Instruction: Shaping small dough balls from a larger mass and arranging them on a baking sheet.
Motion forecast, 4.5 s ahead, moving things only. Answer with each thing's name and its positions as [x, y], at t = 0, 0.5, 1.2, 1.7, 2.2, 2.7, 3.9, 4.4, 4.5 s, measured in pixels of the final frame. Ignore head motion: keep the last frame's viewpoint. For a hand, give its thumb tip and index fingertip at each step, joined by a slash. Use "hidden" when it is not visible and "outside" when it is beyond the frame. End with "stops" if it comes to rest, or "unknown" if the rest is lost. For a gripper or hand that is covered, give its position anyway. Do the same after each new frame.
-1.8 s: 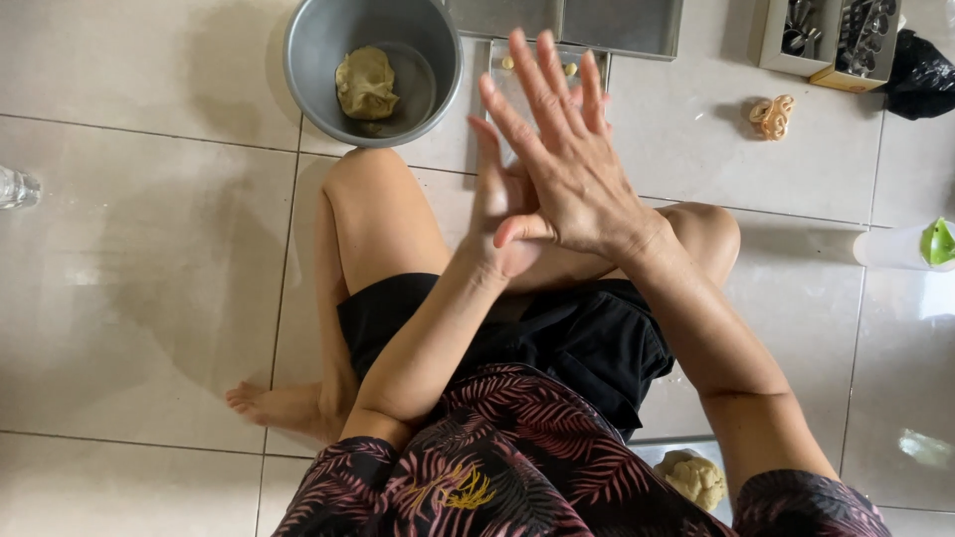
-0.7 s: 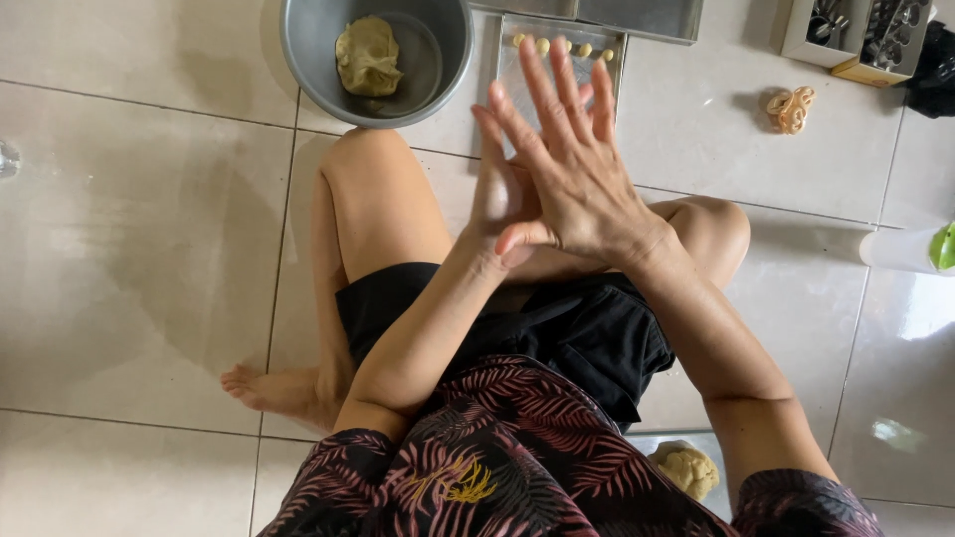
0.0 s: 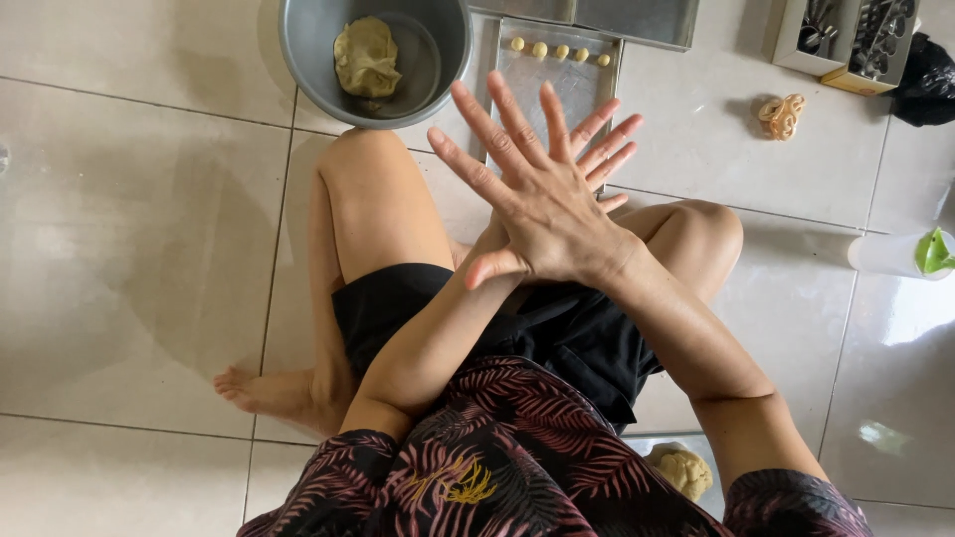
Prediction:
small dough ball: hidden [528, 209] [502, 198] [527, 91] [522, 79] stops
small dough ball: hidden hidden hidden hidden hidden hidden [405, 91] [546, 174] [550, 179]
large lump of yellow dough: [366, 58] [366, 58] [366, 58] [366, 58] [366, 58] [380, 51] [367, 48] [395, 46] [395, 46]
left hand: [474, 267]/[483, 114] [467, 104]/[596, 70] [438, 124]/[544, 83] [322, 135]/[395, 87] [305, 130]/[370, 78] [372, 94]/[386, 36] [368, 81]/[372, 74] [542, 186]/[544, 155] [547, 185]/[547, 167]
right hand: [550, 244]/[536, 69] [528, 219]/[529, 190] [503, 212]/[498, 184] [522, 99]/[524, 81] [520, 96]/[525, 61] [405, 68]/[409, 68] [413, 93]/[412, 90] [545, 182]/[555, 175] [544, 188]/[549, 181]

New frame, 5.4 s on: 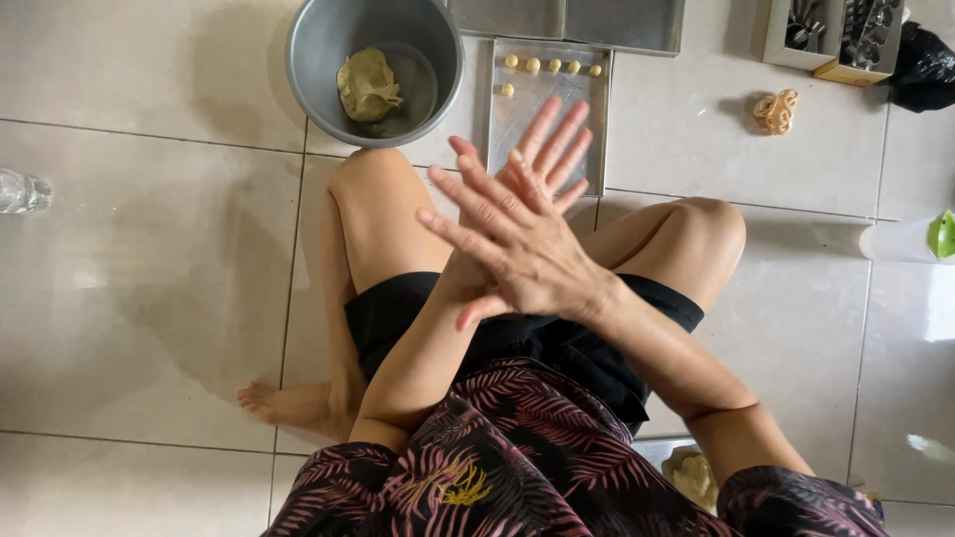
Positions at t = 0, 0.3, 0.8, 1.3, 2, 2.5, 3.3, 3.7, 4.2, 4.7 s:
left hand: [477, 179]/[567, 117] [461, 162]/[565, 118] [483, 154]/[576, 112] [496, 126]/[578, 101] [519, 126]/[586, 92] [490, 125]/[614, 88] [482, 121]/[591, 86] [480, 126]/[586, 90] [488, 129]/[577, 95] [473, 145]/[573, 104]
right hand: [460, 320]/[432, 189] [488, 279]/[476, 117] [484, 295]/[456, 144] [615, 223]/[574, 100] [606, 190]/[612, 166] [540, 228]/[549, 211] [541, 231]/[548, 199] [532, 216]/[529, 204] [532, 215]/[532, 193] [487, 281]/[469, 120]

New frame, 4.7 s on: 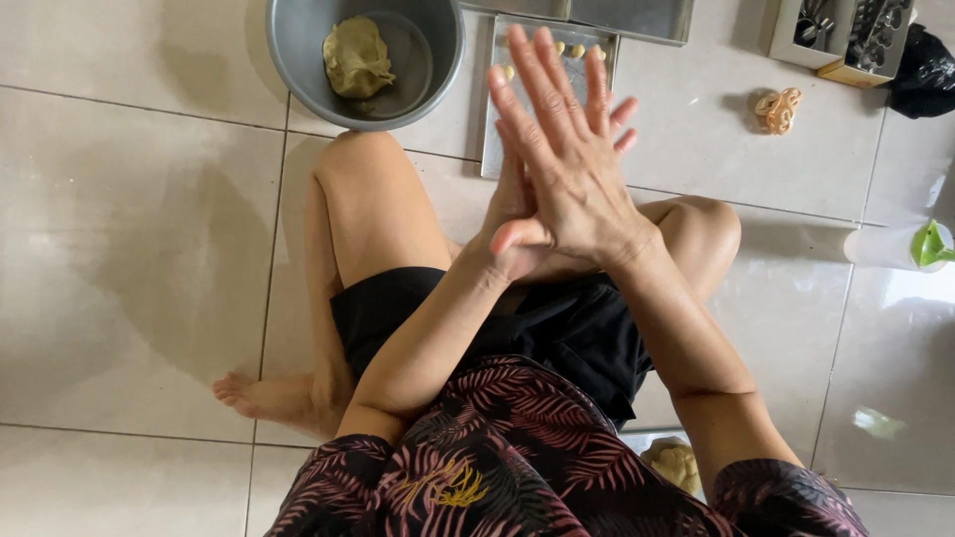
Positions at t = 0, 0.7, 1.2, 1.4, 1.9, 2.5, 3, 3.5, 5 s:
small dough ball: hidden hidden hidden hidden [510, 189] [542, 83] [526, 74] [526, 64] [526, 64]
left hand: [476, 129]/[582, 90] [468, 120]/[598, 84] [481, 163]/[573, 83] [450, 153]/[548, 82] [451, 94]/[568, 60] [292, 129]/[349, 76] [277, 136]/[332, 83] [278, 98]/[293, 67] [361, 76]/[375, 60]
right hand: [486, 274]/[474, 101] [461, 314]/[429, 163] [466, 294]/[446, 136] [471, 274]/[465, 113] [520, 212]/[516, 186] [536, 93]/[541, 78] [523, 90]/[523, 73] [560, 64]/[570, 33] [385, 96]/[387, 95]

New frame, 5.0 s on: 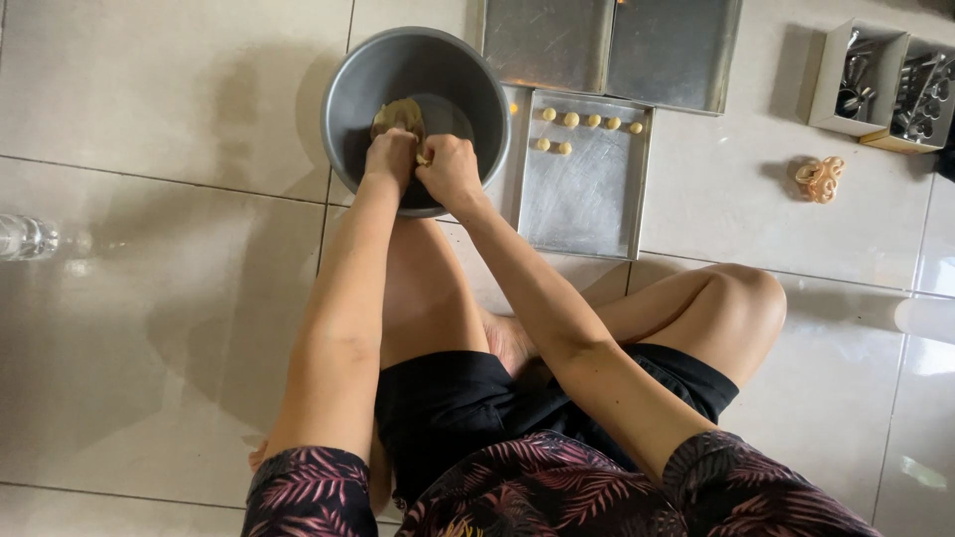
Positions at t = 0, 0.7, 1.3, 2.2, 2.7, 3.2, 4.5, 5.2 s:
small dough ball: [421, 158] [598, 225] [608, 247] [609, 271] hidden hidden [583, 287] [571, 272]
large lump of yellow dough: [398, 119] [424, 164] stops
left hand: [401, 143]/[415, 127] [574, 218]/[579, 193] [612, 263]/[606, 250] [573, 196]/[657, 166] [504, 173]/[630, 114] [518, 286]/[590, 173] [534, 186]/[644, 147] [501, 194]/[614, 155]
right hand: [427, 170]/[429, 170] [599, 231]/[617, 205] [604, 253]/[619, 250] [598, 289]/[616, 285] [525, 318]/[528, 221] [549, 372]/[576, 174] [580, 302]/[585, 277] [570, 283]/[580, 267]

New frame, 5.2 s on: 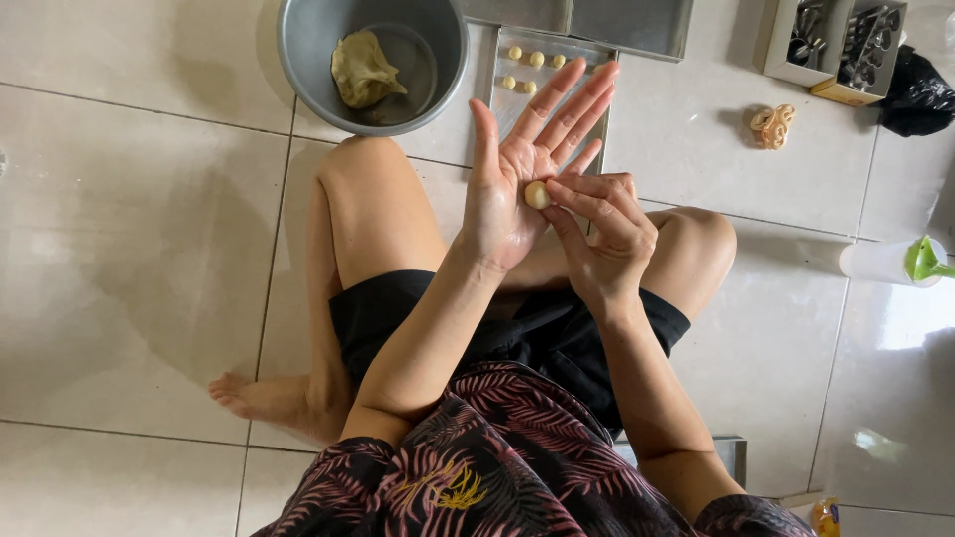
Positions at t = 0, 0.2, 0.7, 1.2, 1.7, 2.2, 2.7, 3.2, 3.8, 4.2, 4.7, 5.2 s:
small dough ball: [537, 195] [534, 195] [582, 115] [548, 96] [549, 93] [560, 98] stops
small dough ball: hidden hidden hidden hidden hidden hidden hidden hidden [400, 104] [523, 155] [582, 192] [611, 188]
large lump of yellow dough: [364, 70] [364, 70] [364, 70] [364, 70] [364, 70] [364, 70] [363, 47] [363, 37] [365, 47] [388, 79] stops
left hand: [466, 108]/[580, 66] [474, 110]/[580, 75] [331, 132]/[395, 87] [312, 140]/[368, 95] [305, 137]/[363, 90] [344, 92]/[334, 38] [380, 111]/[376, 54] [370, 92]/[364, 44] [365, 90]/[380, 82] [420, 94]/[425, 59] [575, 201]/[573, 185] [608, 220]/[621, 207]
right hand: [538, 211]/[547, 191] [535, 217]/[547, 179] [570, 122]/[583, 100] [548, 101]/[553, 87] [555, 103]/[553, 85] [467, 76]/[461, 37] [390, 88]/[396, 85] [390, 86]/[387, 84] [392, 109]/[404, 103] [529, 168]/[536, 150] [597, 219]/[607, 182] [600, 210]/[610, 195]

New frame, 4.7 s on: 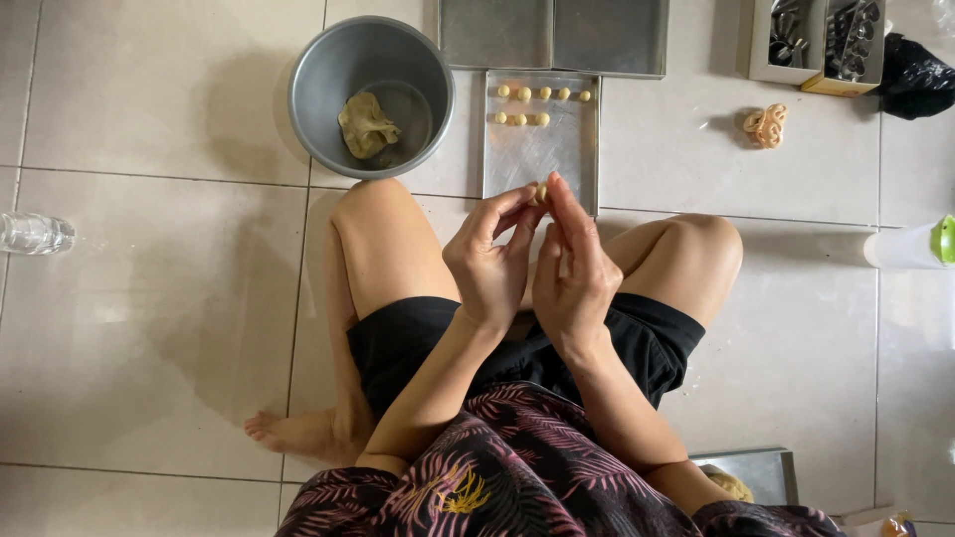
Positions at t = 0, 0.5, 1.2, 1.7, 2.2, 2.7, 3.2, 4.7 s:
small dough ball: [540, 194] [567, 187] [564, 189] [574, 199] [563, 205] [565, 215] hidden [432, 191]
left hand: [538, 203]/[531, 188] [566, 216]/[574, 202] [554, 217]/[561, 197] [577, 210]/[571, 177] [568, 211]/[567, 184] [564, 206]/[566, 191] [565, 211]/[561, 195] [421, 187]/[440, 152]
right hand: [559, 216]/[559, 181] [564, 208]/[572, 194] [553, 217]/[563, 202] [589, 201]/[586, 191] [577, 199]/[577, 194] [565, 208]/[572, 196] [562, 204]/[566, 200] [462, 116]/[452, 85]

